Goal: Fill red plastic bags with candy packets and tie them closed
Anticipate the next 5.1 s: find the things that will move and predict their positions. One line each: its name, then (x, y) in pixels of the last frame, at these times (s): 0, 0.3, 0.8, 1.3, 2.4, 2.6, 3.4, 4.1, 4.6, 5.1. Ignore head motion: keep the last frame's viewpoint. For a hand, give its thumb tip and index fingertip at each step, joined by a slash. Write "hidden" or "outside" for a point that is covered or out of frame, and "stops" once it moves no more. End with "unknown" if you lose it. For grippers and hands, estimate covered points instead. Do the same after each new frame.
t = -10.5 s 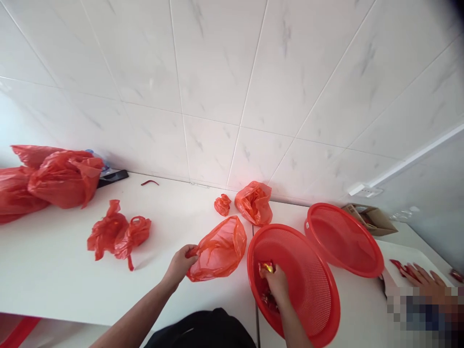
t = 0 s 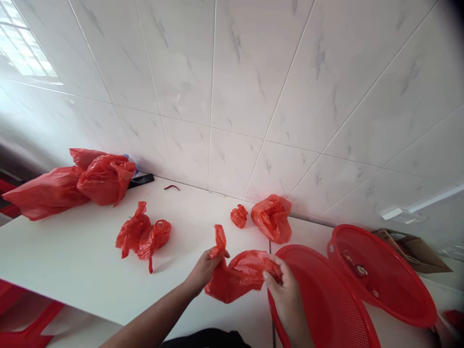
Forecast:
red plastic bag: (236, 275) (235, 268) (237, 287) (234, 292) (235, 293) (237, 291) (258, 277) (221, 297) (159, 220) (162, 218)
left hand: (226, 250)/(230, 261) (219, 243)/(224, 255) (224, 248)/(228, 251) (237, 260)/(236, 271) (244, 261)/(238, 266) (251, 275)/(244, 275) (229, 295)/(224, 299) (212, 283)/(216, 287) (156, 210)/(157, 212) (169, 223)/(165, 218)
right hand: (264, 270)/(267, 255) (274, 280)/(287, 251) (281, 266)/(277, 268) (235, 295)/(240, 252) (244, 276)/(244, 260) (246, 273)/(243, 265) (290, 255)/(285, 254) (241, 278)/(239, 279) (246, 302)/(244, 299) (247, 324)/(237, 312)

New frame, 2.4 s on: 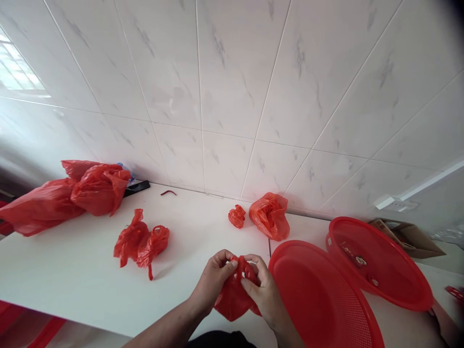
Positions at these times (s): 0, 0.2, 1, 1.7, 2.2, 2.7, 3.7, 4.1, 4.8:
red plastic bag: (235, 293) (237, 292) (257, 275) (222, 299) (157, 226) (160, 224) (157, 234) stops
red plastic bag: (237, 217) (237, 217) (237, 217) (237, 217) (237, 217) (237, 217) (233, 241) (229, 273) (241, 278)
left hand: (240, 260)/(235, 266) (247, 273)/(241, 274) (226, 294)/(222, 299) (212, 285)/(216, 289) (151, 216)/(153, 218) (166, 228)/(162, 224) (225, 244)/(229, 243) (216, 278)/(221, 278) (203, 273)/(216, 261)
right hand: (241, 275)/(242, 260) (244, 272)/(241, 265) (287, 251)/(282, 250) (238, 277)/(238, 279) (247, 301)/(245, 298) (249, 324)/(238, 312) (368, 295)/(352, 289) (272, 301)/(268, 284) (273, 280)/(274, 279)

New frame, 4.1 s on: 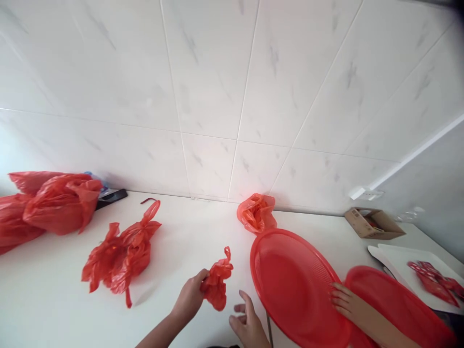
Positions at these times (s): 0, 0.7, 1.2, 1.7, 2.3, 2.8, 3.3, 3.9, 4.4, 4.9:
red plastic bag: (217, 281) (229, 286) (239, 296) (235, 294) (240, 307) (238, 276) (241, 282) (241, 309) (246, 292) (251, 293)
left hand: (204, 289)/(208, 288) (188, 287)/(202, 271) (236, 291)/(233, 290) (228, 274)/(229, 281) (229, 295)/(229, 263) (199, 260)/(207, 247) (205, 266)/(201, 271) (216, 282)/(217, 299) (226, 272)/(228, 282) (232, 274)/(233, 284)
right hand: (260, 307)/(257, 287) (261, 284)/(262, 283) (250, 281)/(247, 273) (247, 281)/(249, 292) (262, 267)/(261, 275) (280, 271)/(275, 258) (271, 277)/(268, 268) (291, 284)/(287, 280) unknown

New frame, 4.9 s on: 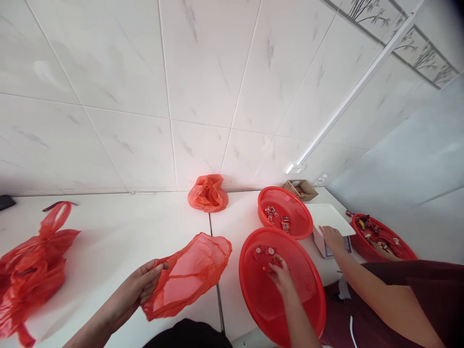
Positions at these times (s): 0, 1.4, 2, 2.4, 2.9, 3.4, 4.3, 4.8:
red plastic bag: (188, 276) (192, 276) (192, 276) (193, 278) (192, 277) (198, 274) (198, 277) (197, 279)
red candy with round white label: (258, 250) (261, 250) (253, 248) (236, 254) (204, 266) (208, 274) stops
red and white candy packet: (255, 276) (255, 276) (255, 276) (255, 276) (255, 276) (255, 276) (257, 270) (258, 267)
left hand: (163, 265)/(168, 273) (167, 264)/(170, 273) (170, 266)/(172, 274) (169, 266)/(175, 269) (179, 265)/(184, 259) (181, 264)/(187, 255) (177, 271)/(182, 261) (174, 276)/(179, 264)
right hand: (270, 264)/(272, 258) (259, 248)/(267, 245) (251, 253)/(254, 247) unknown

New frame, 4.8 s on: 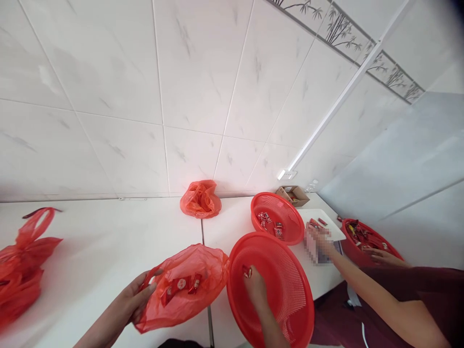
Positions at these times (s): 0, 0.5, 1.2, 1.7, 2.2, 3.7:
red plastic bag: (184, 286) (180, 286) (178, 272) (162, 279) (162, 262) (148, 291)
red and white candy packet: (248, 273) (186, 283) (111, 294) (67, 285) (37, 282) hidden
left hand: (159, 283)/(167, 271) (158, 285)/(165, 272) (138, 262)/(148, 245) (124, 281)/(136, 258) (117, 265)/(120, 241) (145, 275)/(142, 285)
right hand: (245, 267)/(244, 270) (188, 284)/(188, 278) (210, 270)/(218, 250) (199, 277)/(203, 264) (208, 254)/(209, 263) (150, 281)/(149, 294)

